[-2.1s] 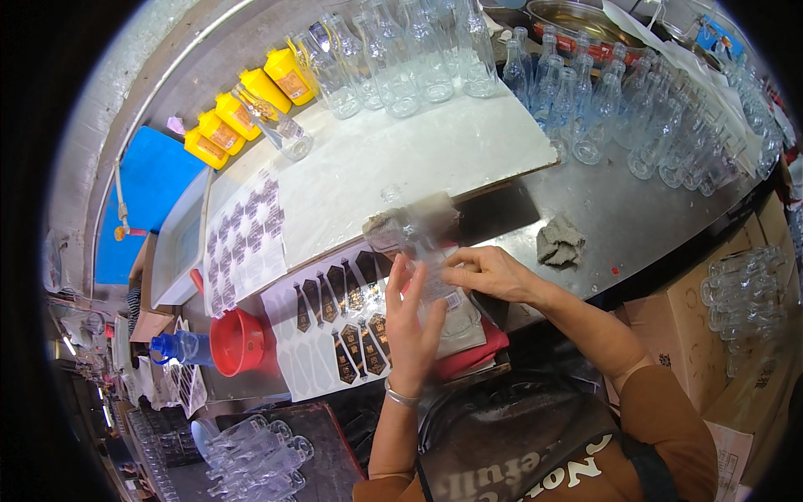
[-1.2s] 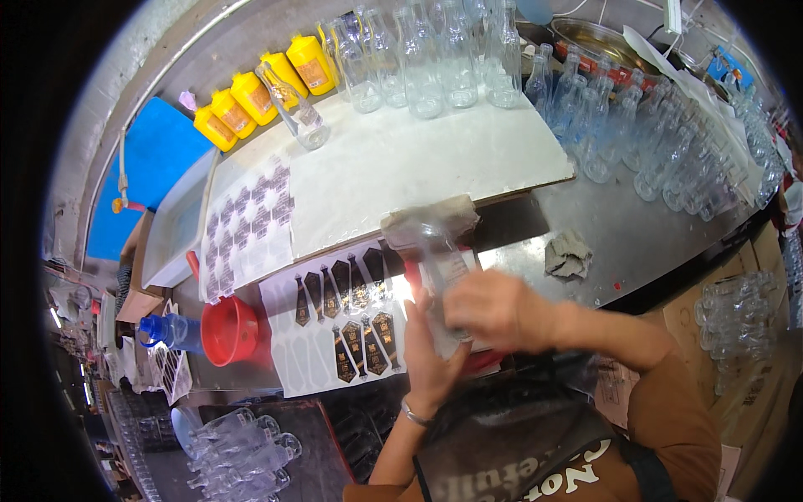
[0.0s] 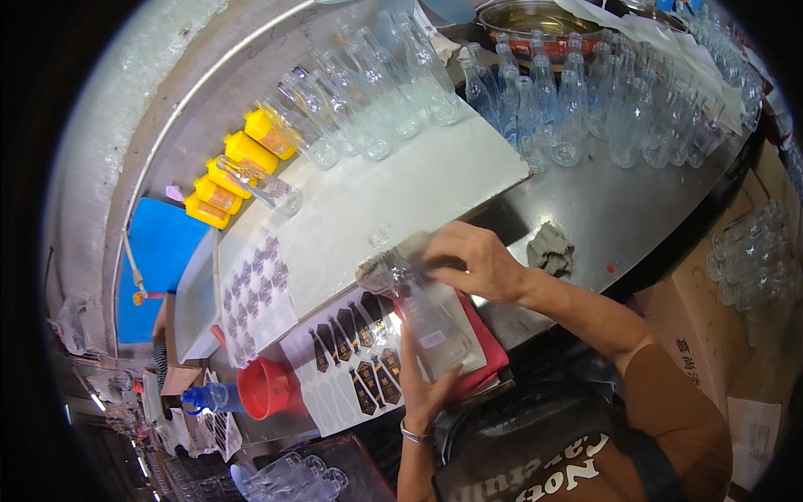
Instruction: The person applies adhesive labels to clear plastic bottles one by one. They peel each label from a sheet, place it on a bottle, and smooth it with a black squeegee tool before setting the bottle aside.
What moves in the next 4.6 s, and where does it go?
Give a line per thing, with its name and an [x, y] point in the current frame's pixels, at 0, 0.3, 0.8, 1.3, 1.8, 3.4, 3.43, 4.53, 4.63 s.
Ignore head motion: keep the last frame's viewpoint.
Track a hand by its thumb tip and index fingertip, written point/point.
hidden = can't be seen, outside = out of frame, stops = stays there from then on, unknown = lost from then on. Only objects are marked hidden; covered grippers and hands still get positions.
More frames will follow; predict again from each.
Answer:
clear bottle: [424, 316] [422, 319] [429, 319] [416, 370] [306, 473] hidden hidden hidden hidden
clear bottle: hidden hidden hidden hidden hidden [550, 160] [554, 177] [430, 321] [429, 319]
black squeegee: [439, 261] [444, 266] [441, 262] [475, 367] [462, 364] [571, 171] [577, 173] hidden hidden
left hand: [456, 364]/[401, 324] [454, 366]/[404, 324] [412, 333]/[387, 302] [378, 350]/[370, 323] [274, 466]/[270, 462] [416, 346]/[396, 325] [422, 344]/[402, 322] [455, 377]/[414, 335] [450, 372]/[415, 336]
right hand: [438, 315]/[432, 301] [450, 296]/[446, 284] [429, 241]/[419, 243] [457, 380]/[429, 342] [445, 375]/[426, 357] [550, 129]/[554, 118] [561, 131]/[566, 121] [462, 355]/[453, 317] [464, 347]/[452, 316]

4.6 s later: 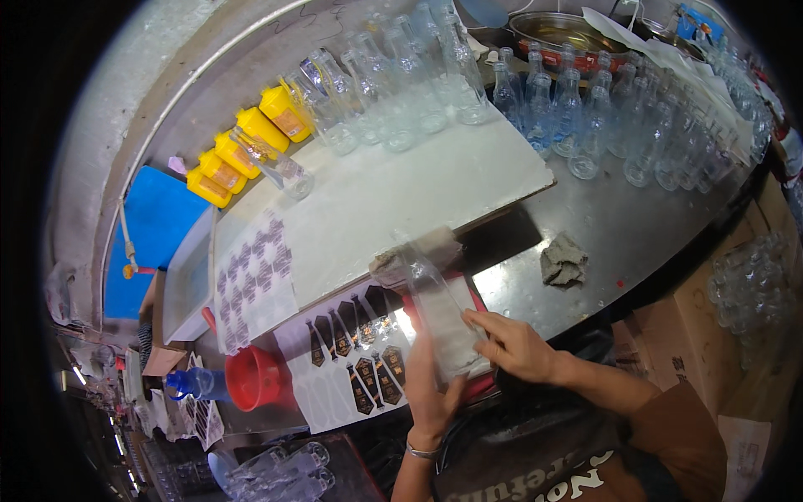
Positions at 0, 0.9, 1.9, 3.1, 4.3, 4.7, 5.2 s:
clear bottle: [439, 318] [447, 303] [445, 312] [445, 313] [434, 308] stops
black squeegee: hidden [529, 331] hidden hidden [514, 358] [490, 319] [473, 320]
black and gold tie-shaped label: [360, 394] [361, 400] [448, 327] [449, 326] [446, 328] [451, 327] [452, 330]
left hand: [457, 373]/[427, 333] [375, 423]/[364, 413] [447, 341]/[419, 294] [461, 348]/[408, 298] [442, 347]/[414, 311] [435, 323]/[404, 287] [442, 321]/[416, 283]
right hand: [476, 348]/[465, 316] [520, 321]/[507, 305] [464, 308]/[456, 293] [469, 333]/[462, 291] [472, 330]/[464, 307] [443, 282]/[439, 280] [429, 276]/[435, 281]

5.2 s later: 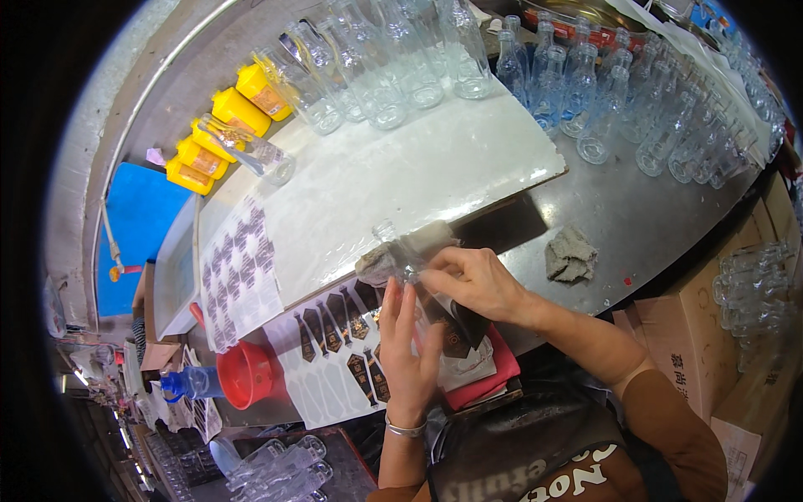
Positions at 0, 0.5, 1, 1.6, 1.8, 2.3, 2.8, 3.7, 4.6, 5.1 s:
black squeegee: [472, 323] [481, 307] [441, 250] [417, 231] [465, 239] [495, 272] [421, 268] hidden hidden hidden
left hand: [437, 324]/[409, 283] [440, 323]/[409, 285] [440, 323]/[412, 283] [429, 314]/[388, 278] [398, 273]/[413, 284] [399, 273]/[415, 288] [370, 285]/[402, 282] [457, 380]/[394, 322] [472, 373]/[412, 320] [474, 378]/[420, 322]
right hand: [423, 276]/[430, 277] [448, 253]/[442, 270] [441, 253]/[419, 232] [425, 225]/[406, 207] [475, 223]/[455, 206] [500, 256]/[482, 239] [429, 259]/[405, 237] [489, 363]/[475, 361] [469, 410]/[462, 403] [416, 279]/[415, 270]

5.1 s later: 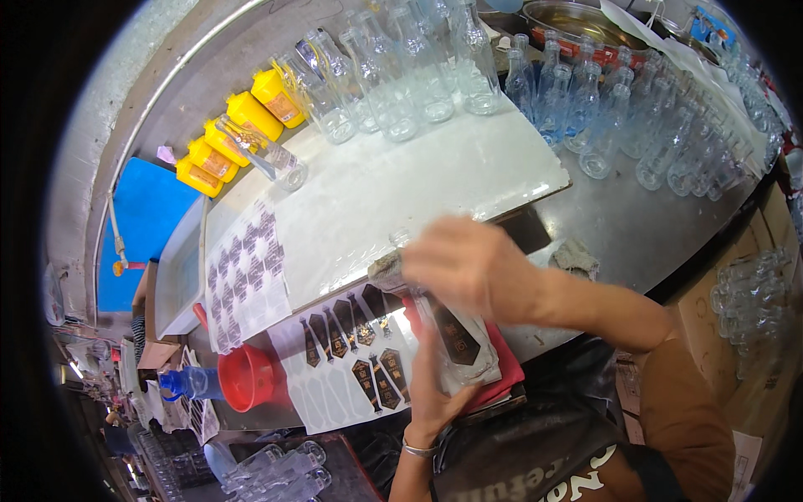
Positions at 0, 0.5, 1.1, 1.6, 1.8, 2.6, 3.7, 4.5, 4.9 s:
black squeegee: hidden [511, 326] [517, 306] [521, 293] [473, 291] [513, 376] [511, 379] [513, 372] [472, 301]
left hand: [477, 384]/[426, 328] [413, 276]/[427, 291] [412, 290]/[433, 290] [406, 288]/[428, 274] [387, 296]/[416, 285] [448, 346]/[418, 309] [445, 346]/[416, 310] [427, 325]/[410, 298] [429, 358]/[397, 323]
right hand: [426, 283]/[426, 274] [503, 298]/[484, 296] [470, 309]/[428, 280] [507, 256]/[489, 256] [476, 288]/[461, 269] [470, 340]/[474, 313] [466, 347]/[475, 316] [469, 335]/[474, 317] [469, 305]/[458, 286]

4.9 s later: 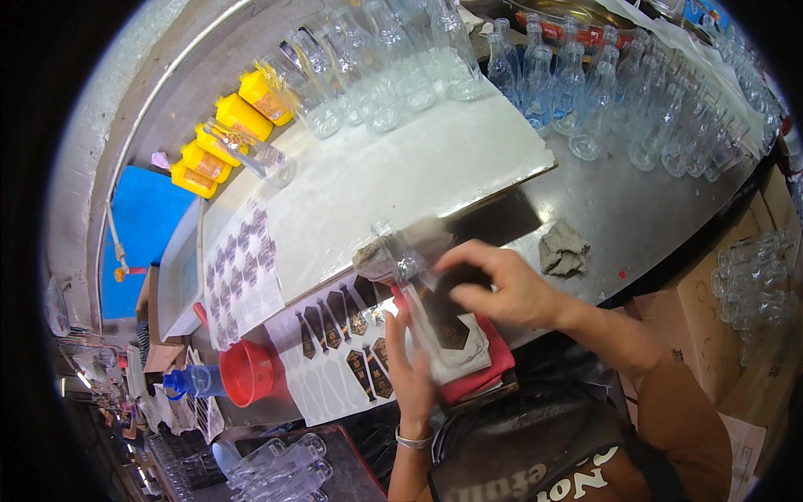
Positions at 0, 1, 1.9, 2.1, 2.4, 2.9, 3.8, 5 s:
clear bottle: [434, 307] [435, 308] [448, 294] [448, 294] [439, 304] [435, 304] stops
black squeegee: [459, 286] [502, 381] [524, 321] [531, 327] hidden hidden [501, 351] [466, 252]
clear barcode label: hidden hidden [268, 299] [268, 299] [290, 299] [441, 319] stops
left hand: [421, 345]/[388, 311] [467, 358]/[393, 322] [292, 298]/[266, 290] [297, 308]/[271, 293] [298, 321]/[297, 310] [453, 367]/[456, 338] [441, 332]/[420, 297] [441, 333]/[420, 297]
right hand: [456, 290]/[445, 271] [509, 374]/[495, 368] [504, 317]/[503, 304] [508, 332]/[502, 307] [480, 357]/[472, 312] [480, 356]/[470, 310] [451, 323]/[451, 288] [463, 270]/[451, 244]

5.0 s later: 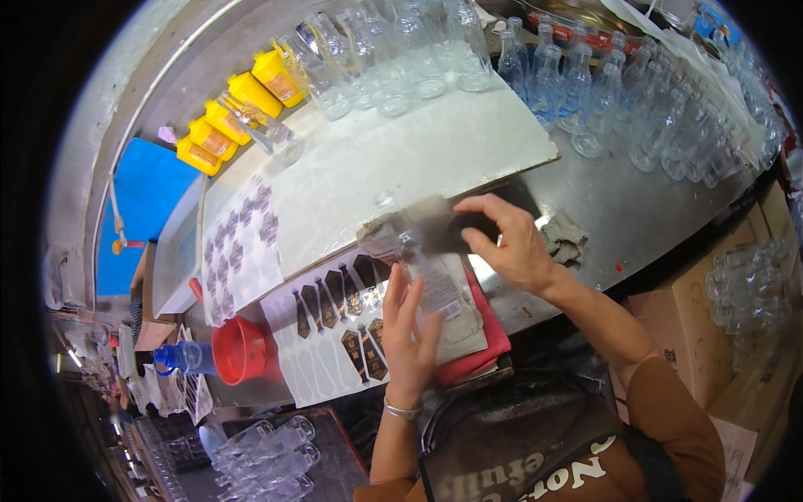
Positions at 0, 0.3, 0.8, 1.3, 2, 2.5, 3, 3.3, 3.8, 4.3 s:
clear bottle: [433, 279] [431, 280] [431, 290] [436, 286] [426, 292] [431, 288] [427, 311] [238, 193] [256, 95] [256, 95]
clear bottle: [271, 133] [271, 133] [271, 133] [271, 133] [271, 133] [271, 133] [271, 133] [271, 133] [271, 133] [288, 107]
black squeegee: [467, 233] [456, 256] [435, 244] [415, 232] [470, 372] [486, 355] [503, 337] [515, 295] [497, 275] [501, 275]
black and gold tie-shaped label: hidden hidden hidden hidden hidden hidden [441, 322] [266, 208] hidden hidden
clear barcode label: [442, 294] [443, 299] [443, 297] [443, 295] [429, 306] hidden hidden hidden hidden hidden
left hand: [438, 314]/[420, 276] [440, 314]/[415, 273] [467, 340]/[389, 303] [464, 343]/[382, 309] [445, 355]/[387, 312] [381, 317]/[333, 279] [385, 259]/[352, 227] [208, 159]/[189, 148] [236, 104]/[199, 106] [288, 65]/[278, 68]
right hand: [464, 250]/[453, 225] [458, 256]/[440, 233] [422, 289]/[414, 282] [441, 335]/[441, 330] [479, 348]/[466, 336] [442, 330]/[437, 320] [507, 345]/[494, 324] [519, 297]/[510, 274] [499, 278]/[494, 256] [501, 275]/[495, 254]

